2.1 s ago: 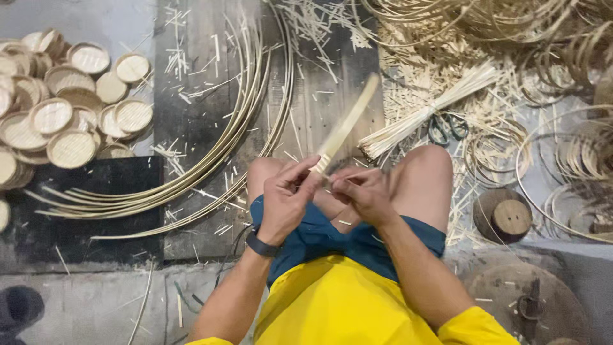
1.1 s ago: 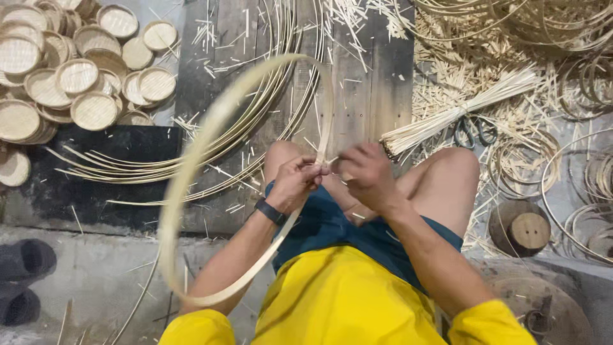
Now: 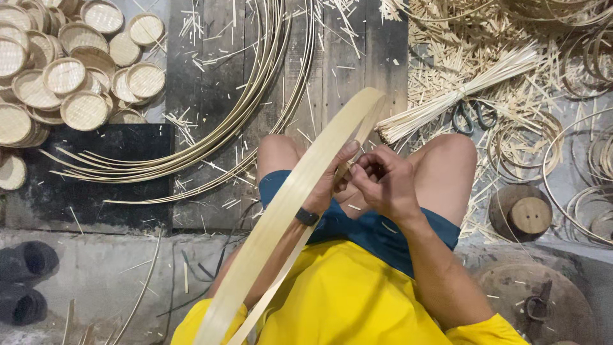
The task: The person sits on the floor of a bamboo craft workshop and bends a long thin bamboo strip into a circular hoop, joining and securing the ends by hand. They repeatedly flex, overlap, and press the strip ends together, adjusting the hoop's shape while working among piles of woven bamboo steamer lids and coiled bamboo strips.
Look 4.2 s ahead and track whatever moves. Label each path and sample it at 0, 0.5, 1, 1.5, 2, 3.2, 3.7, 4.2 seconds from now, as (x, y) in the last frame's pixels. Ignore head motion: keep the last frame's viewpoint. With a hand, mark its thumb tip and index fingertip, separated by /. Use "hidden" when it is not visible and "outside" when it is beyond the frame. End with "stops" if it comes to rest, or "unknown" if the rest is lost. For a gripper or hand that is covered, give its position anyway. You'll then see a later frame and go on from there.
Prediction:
bamboo strip hoop: (297, 187) (360, 216) (366, 247) (373, 203) (404, 125) (387, 142) (411, 58) (348, 88)
left hand: (346, 146)/(350, 159) (351, 153)/(348, 172) (280, 85)/(278, 87) (324, 104)/(329, 95) (353, 141)/(364, 122) (343, 153)/(347, 134) (318, 114)/(320, 117) (272, 128)/(274, 136)
right hand: (354, 169)/(359, 167) (354, 180)/(356, 167) (482, 123)/(466, 129) (469, 137)/(436, 145) (365, 138)/(365, 160) (363, 185)/(371, 199) (328, 103)/(334, 106) (365, 118)/(369, 127)

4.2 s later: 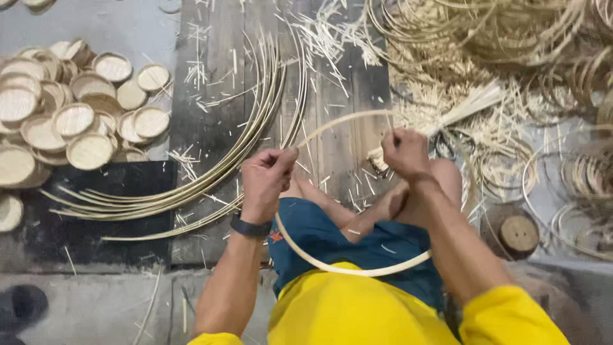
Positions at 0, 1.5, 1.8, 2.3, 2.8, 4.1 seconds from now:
bamboo strip hoop: (359, 115) (377, 268) (366, 265) (335, 210) (346, 242) (372, 215)
left hand: (296, 150)/(297, 157) (302, 132)/(320, 176) (292, 132)/(302, 172) (230, 120)/(250, 128) (261, 114)/(259, 134) (308, 183)/(323, 176)
right hand: (373, 140)/(376, 149) (322, 172)/(341, 154) (313, 164)/(331, 156) (434, 94)/(410, 107) (426, 115)/(413, 139) (441, 163)/(431, 167)

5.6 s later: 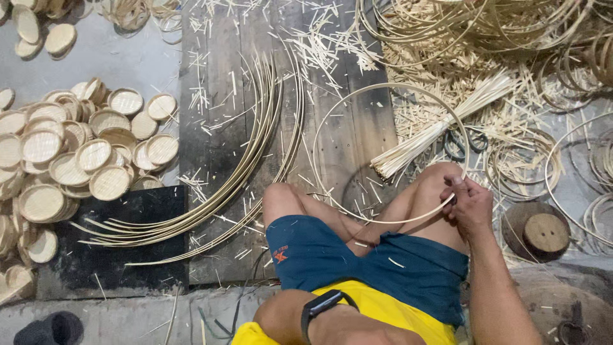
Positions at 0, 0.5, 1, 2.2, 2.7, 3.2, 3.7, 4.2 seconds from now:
bamboo strip hoop: (388, 222) (392, 223) (539, 162) hidden hidden hidden hidden hidden
long flat bamboo strip: (257, 207) (257, 207) (257, 207) (244, 191) (214, 182) (334, 222) (336, 239) (290, 232)
right hand: (456, 177)/(445, 180) (458, 178)/(446, 182) (530, 159)/(520, 158) (407, 183)/(410, 185) (403, 186)/(407, 188) (553, 152)/(511, 138) outside (597, 127)/(582, 82)

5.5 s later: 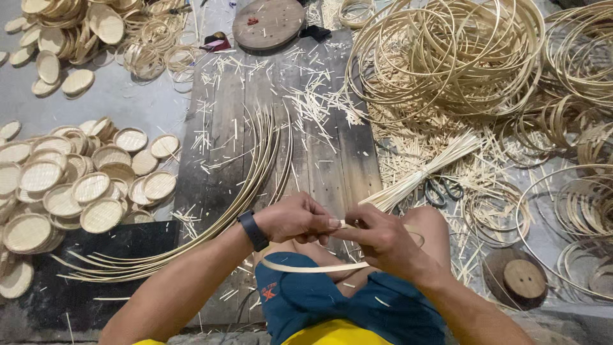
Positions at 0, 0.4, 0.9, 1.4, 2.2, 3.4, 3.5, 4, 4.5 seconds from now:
long flat bamboo strip: (321, 268) (322, 267) (325, 269) (351, 215) (270, 155) (263, 148) (264, 146) (273, 157) (280, 167)
thin bamboo binding strip: hidden hidden hidden hidden hidden hidden (332, 188) (276, 195) (261, 206)
left hand: (336, 223)/(334, 235) (340, 235)/(337, 244) (341, 245)/(343, 254) (308, 235)/(319, 246) (249, 205)/(260, 208) (241, 205)/(256, 200) (239, 205)/(254, 199) (249, 213)/(259, 207) (251, 216)/(259, 215)
right hand: (355, 237)/(336, 230) (363, 244)/(351, 233) (360, 246)/(378, 231) (376, 211)/(392, 200) (353, 191)/(355, 185) (329, 183)/(327, 179) (320, 187)/(317, 182) (277, 198)/(275, 193) (267, 210)/(266, 203)

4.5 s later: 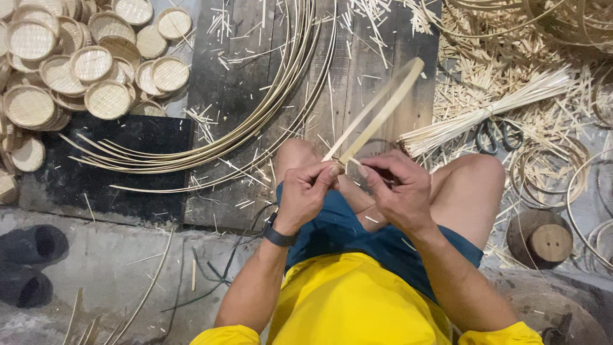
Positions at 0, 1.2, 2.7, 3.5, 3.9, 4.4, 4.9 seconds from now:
long flat bamboo strip: (381, 113) (362, 104) (378, 120) (418, 135) (420, 174) (418, 145) (410, 123)
thin bamboo binding strip: (356, 163) (347, 181) (332, 231) (363, 239) (357, 235) (364, 237) (374, 180)
left hand: (334, 169)/(341, 166) (318, 165)/(329, 162) (355, 178)/(364, 176) (348, 186)/(346, 201) (353, 199)/(357, 203) (363, 185)/(369, 176) (357, 167)/(362, 172)
right hand: (363, 169)/(364, 161) (351, 180)/(352, 174) (367, 165)/(366, 150) (357, 170)/(360, 171) (394, 170)/(389, 170) (391, 188)/(382, 181) (401, 205)/(396, 206)

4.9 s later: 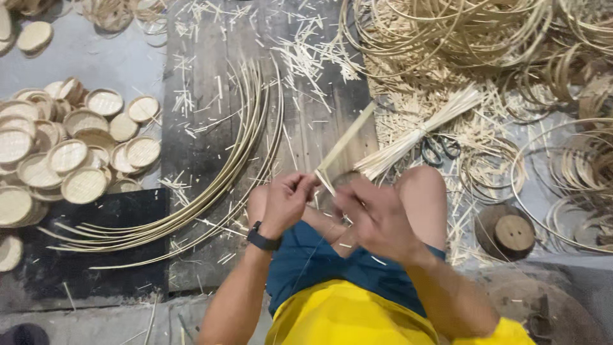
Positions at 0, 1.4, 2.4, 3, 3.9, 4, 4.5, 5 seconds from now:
long flat bamboo strip: (347, 137) (398, 215) (397, 210) (318, 147) (246, 125) (257, 146) (363, 237) (206, 215)
thin bamboo binding strip: (326, 187) (349, 149) (313, 272) (318, 265) (305, 267) (306, 267) (304, 266) (310, 256)
left hand: (313, 181)/(320, 185) (339, 249)/(346, 250) (334, 246)/(341, 242) (293, 209)/(294, 196) (293, 218)/(296, 218) (298, 217)/(301, 217) (291, 201)/(293, 204) (307, 183)/(313, 186)
right hand: (346, 199)/(343, 201) (309, 195)/(307, 199) (307, 194)/(304, 199) (304, 211)/(302, 208) (292, 218)/(295, 213) (294, 213)/(300, 209) (298, 213)/(299, 205) (317, 207)/(314, 201)

